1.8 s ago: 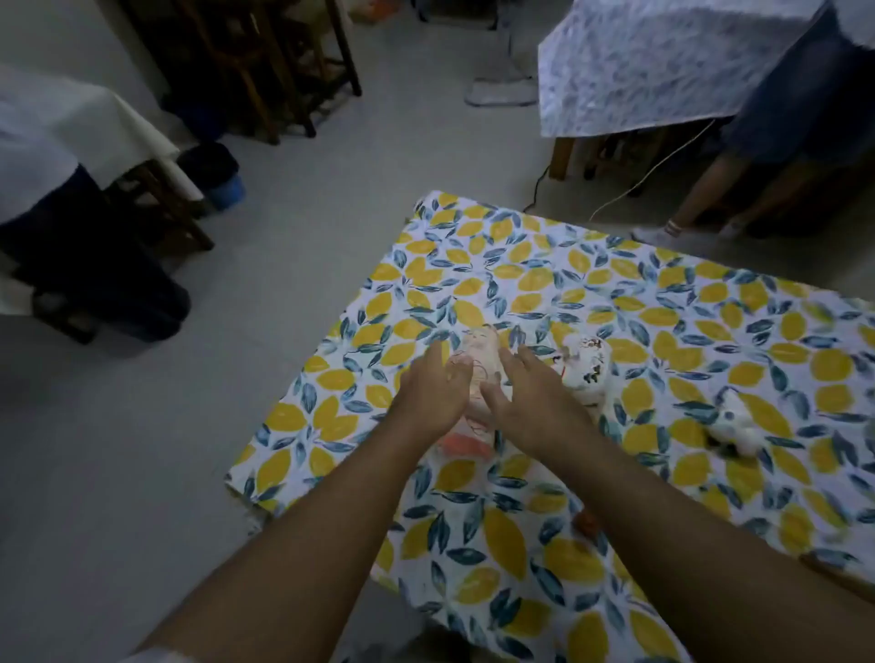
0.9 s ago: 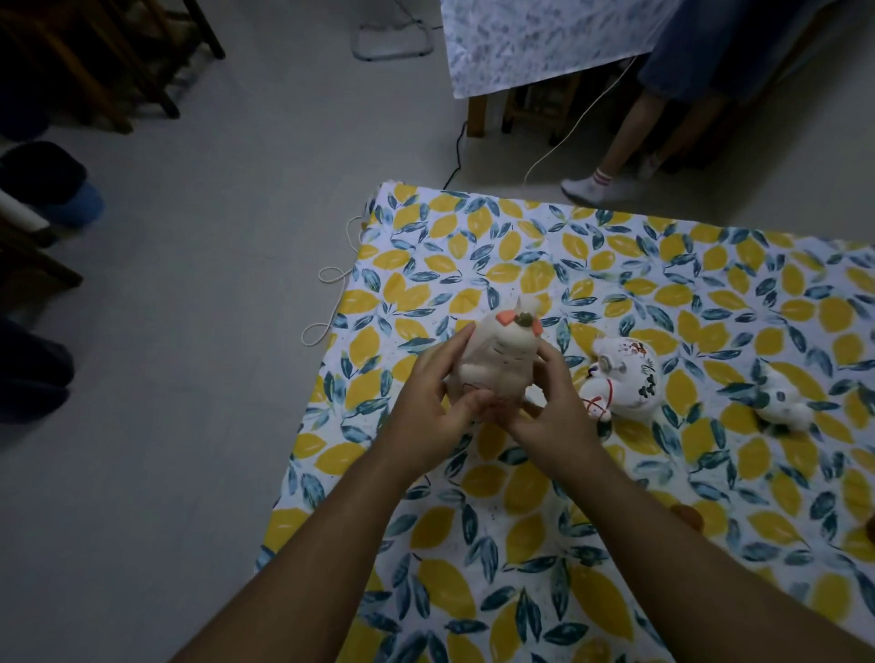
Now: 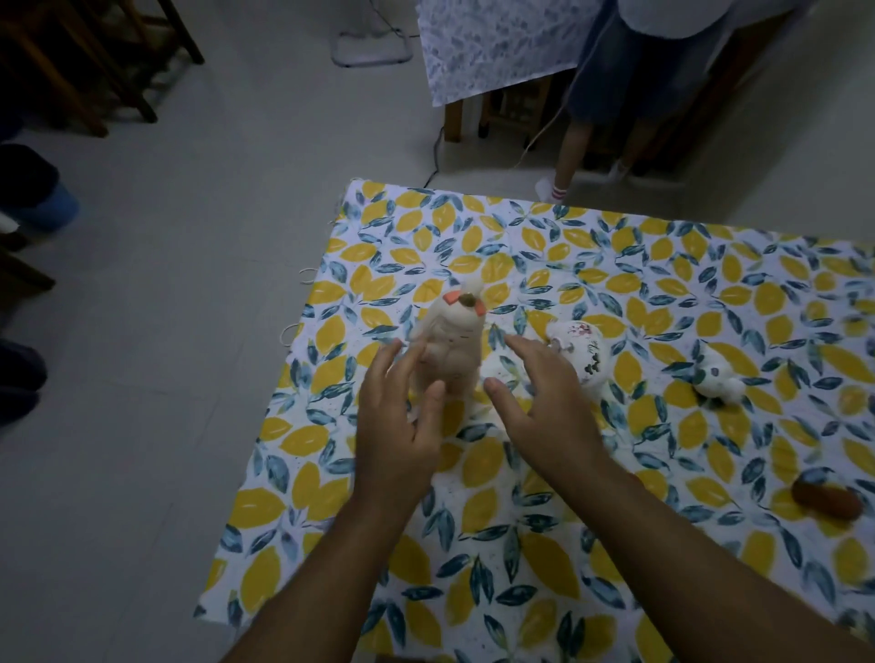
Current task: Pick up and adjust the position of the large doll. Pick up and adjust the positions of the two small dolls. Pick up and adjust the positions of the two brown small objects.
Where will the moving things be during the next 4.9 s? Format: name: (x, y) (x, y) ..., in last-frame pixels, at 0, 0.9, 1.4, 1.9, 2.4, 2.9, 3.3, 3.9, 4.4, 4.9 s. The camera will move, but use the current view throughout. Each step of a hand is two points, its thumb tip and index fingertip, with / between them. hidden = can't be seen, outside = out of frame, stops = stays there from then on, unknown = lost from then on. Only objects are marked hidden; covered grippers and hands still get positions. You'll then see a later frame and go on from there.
small white painted cat doll: (580, 355) (627, 343) (562, 379) stops
tiny white doll: (716, 376) (706, 372) (613, 391) stops
small brown wooden gourd: (628, 498) (628, 498) (628, 498) (628, 498) (628, 498) (668, 498) (724, 461) (689, 407) stops
small brown wooden gourd: (826, 498) (826, 498) (826, 498) (826, 498) (826, 498) (811, 496) (785, 482) (741, 411) (741, 418) (736, 417)
left hand: (437, 382)/(419, 340) (647, 369)/(603, 311) (573, 397)/(547, 351) (572, 402)/(537, 353) (654, 474)/(631, 411) (684, 502)/(665, 481) (747, 473)/(724, 433) (714, 419)/(694, 399) (716, 418)/(689, 394) (727, 454)/(674, 403)
right hand: (487, 379)/(506, 336) (687, 383)/(697, 344) (598, 408)/(608, 362) (606, 411)/(610, 366) (665, 459)/(682, 418) (827, 489)/(845, 490) (788, 479)/(791, 452) (730, 422)/(734, 384) (732, 431)/(730, 402) (755, 438)/(753, 388)

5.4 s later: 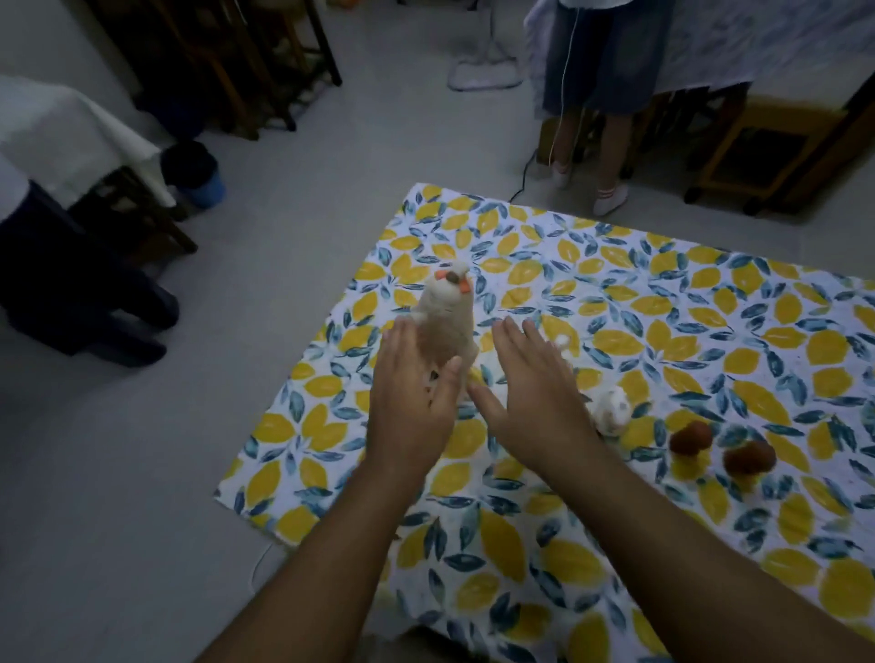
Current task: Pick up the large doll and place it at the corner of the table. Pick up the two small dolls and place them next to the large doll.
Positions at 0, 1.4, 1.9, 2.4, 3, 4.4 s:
large white doll with orange bow: (446, 319) (686, 312) outside outside outside hidden
left hand: (453, 356)/(408, 315) (666, 315)/(665, 256) outside outside outside (569, 388)/(562, 334)
right hand: (468, 374)/(500, 315) (667, 371)/(759, 296) outside outside outside (593, 425)/(600, 379)

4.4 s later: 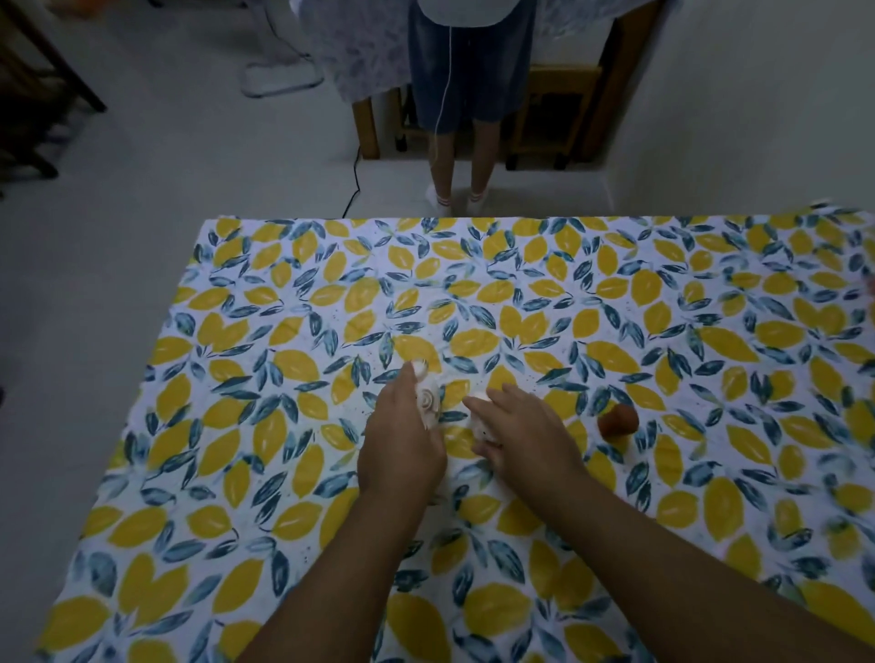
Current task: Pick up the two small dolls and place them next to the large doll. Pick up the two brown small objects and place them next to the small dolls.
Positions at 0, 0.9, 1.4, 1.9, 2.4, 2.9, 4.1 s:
small white painted cat doll: (425, 401) outside outside outside stops
tiny white doll: (481, 425) outside outside outside outside stops
small brown wooden gourd: (666, 410) (666, 410) (666, 410) (666, 410) (564, 423) (616, 425) outside
small brown wooden gourd: (618, 421) (618, 421) (618, 421) (618, 421) (617, 424) (662, 424) outside
left hand: (435, 417)/(409, 361) outside outside outside (554, 416)/(536, 375) (609, 436)/(610, 401) outside
right hand: (473, 443)/(466, 391) outside outside outside (600, 446)/(608, 388) (655, 432)/(670, 397) outside

